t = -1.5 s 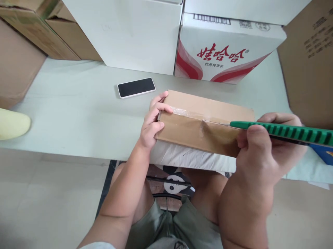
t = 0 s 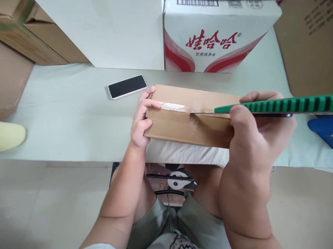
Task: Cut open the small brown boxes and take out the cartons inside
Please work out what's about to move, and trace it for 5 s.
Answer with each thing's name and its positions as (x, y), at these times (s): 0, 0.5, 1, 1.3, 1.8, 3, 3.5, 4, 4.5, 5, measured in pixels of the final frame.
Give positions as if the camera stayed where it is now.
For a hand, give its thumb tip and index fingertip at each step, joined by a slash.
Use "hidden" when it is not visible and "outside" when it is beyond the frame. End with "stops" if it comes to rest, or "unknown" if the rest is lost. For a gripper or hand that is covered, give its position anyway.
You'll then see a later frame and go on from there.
long brown cardboard box: (195, 116) (195, 116) (195, 116) (196, 116) (196, 117) (196, 117) (198, 117) (206, 117) (211, 122) (201, 121)
green utility knife: (268, 107) (271, 110) (274, 109) (289, 116) (291, 119) (261, 118) (306, 135) outside outside (238, 142)
left hand: (149, 128)/(157, 108) (150, 127)/(158, 109) (149, 126)/(157, 109) (149, 126)/(156, 109) (149, 126)/(157, 109) (151, 126)/(158, 109) (153, 125)/(154, 109) (144, 109)/(146, 114) (148, 131)/(143, 133) (144, 126)/(149, 128)
right hand: (231, 110)/(238, 108) (240, 110)/(251, 121) (229, 109)/(242, 122) (243, 113)/(252, 120) (255, 111)/(256, 120) (230, 112)/(234, 120) unknown

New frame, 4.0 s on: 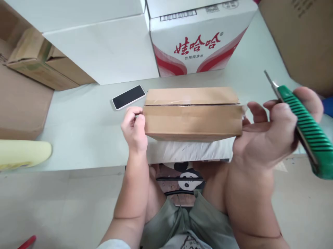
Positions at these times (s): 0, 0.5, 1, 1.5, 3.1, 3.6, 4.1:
long brown cardboard box: (193, 114) (197, 118) (192, 118) (190, 115) (198, 146) (194, 145) (191, 152)
green utility knife: (302, 124) (326, 127) (237, 134) (243, 118) stops
left hand: (140, 114)/(144, 118) (142, 132)/(140, 134) (141, 128)/(145, 130) (139, 142)/(141, 141) (186, 231)/(176, 169) (167, 208)/(174, 163) (135, 135)/(156, 116)
right hand: (283, 110)/(304, 87) (278, 113)/(299, 101) (228, 127)/(230, 115) (239, 123)/(234, 115) (295, 166)/(228, 151) (293, 168)/(229, 154) unknown

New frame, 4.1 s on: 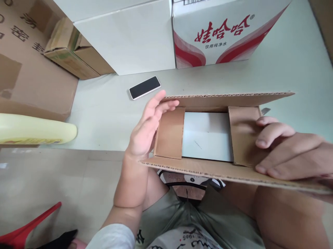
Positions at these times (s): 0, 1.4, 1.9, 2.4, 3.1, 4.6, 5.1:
long brown cardboard box: (209, 138) (225, 127) (217, 127) (215, 125) (211, 126) (215, 132) (218, 129)
pale blue and white carton: (207, 136) (207, 136) (207, 136) (207, 136) (198, 147) (203, 131) (204, 133)
left hand: (155, 117)/(175, 101) (175, 129)/(166, 133) (160, 139)/(157, 145) (161, 137)/(159, 143) (146, 132)/(149, 137) (142, 139)/(157, 137) (153, 137)/(165, 137)

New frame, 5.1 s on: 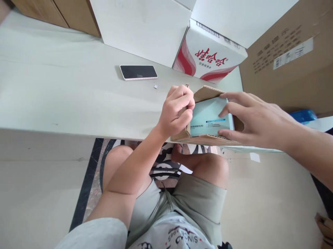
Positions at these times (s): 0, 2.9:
pale blue and white carton: (210, 118) outside
left hand: (195, 107)/(188, 115) outside/(240, 14)
right hand: (220, 129)/(222, 118) (303, 16)/(270, 22)

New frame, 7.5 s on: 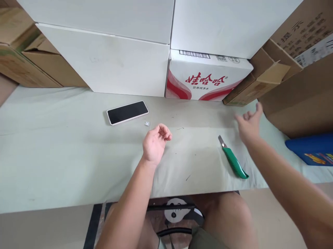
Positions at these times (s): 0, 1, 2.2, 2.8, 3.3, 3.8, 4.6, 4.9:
small brown box with torn seam: (57, 64) (57, 64) (50, 63) (44, 75) (55, 74) (34, 95) (164, 171) (176, 161)
left hand: (159, 127)/(165, 135) (34, 160)/(62, 131) (40, 161)/(24, 168) (47, 164)/(36, 169) (45, 160)/(39, 162) (32, 162)/(38, 166) (117, 168)/(124, 159) (144, 148)/(148, 143)
right hand: (231, 120)/(250, 110) (67, 168)/(61, 155) (28, 79)/(56, 58) (43, 77)/(52, 71) (24, 63)/(49, 61) (31, 85)/(18, 87) (192, 163)/(198, 163) unknown

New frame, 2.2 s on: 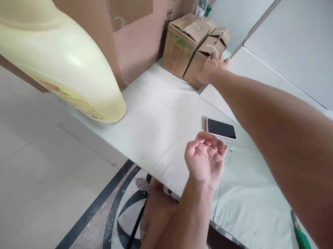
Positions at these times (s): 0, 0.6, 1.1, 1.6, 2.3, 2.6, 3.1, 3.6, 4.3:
green utility knife: (300, 234) (300, 234) (300, 234) (300, 234) (300, 234) (300, 234) (300, 234) (300, 234) outside
small brown box with torn seam: (204, 61) (203, 69) (201, 69) (196, 81) (284, 217) (309, 219) (291, 206) (308, 219) (302, 216)
left hand: (201, 139)/(207, 142) (211, 146)/(222, 151) (205, 140)/(213, 143) (220, 144)/(224, 150) (277, 193)/(280, 187) (290, 186)/(283, 181) (297, 185)/(285, 177) (312, 195)/(293, 187) (304, 195)/(294, 188)
right hand: (191, 66)/(211, 60) (214, 74)/(216, 71) (200, 56)/(217, 63) (211, 77)/(216, 78) (309, 228)/(290, 224) unknown

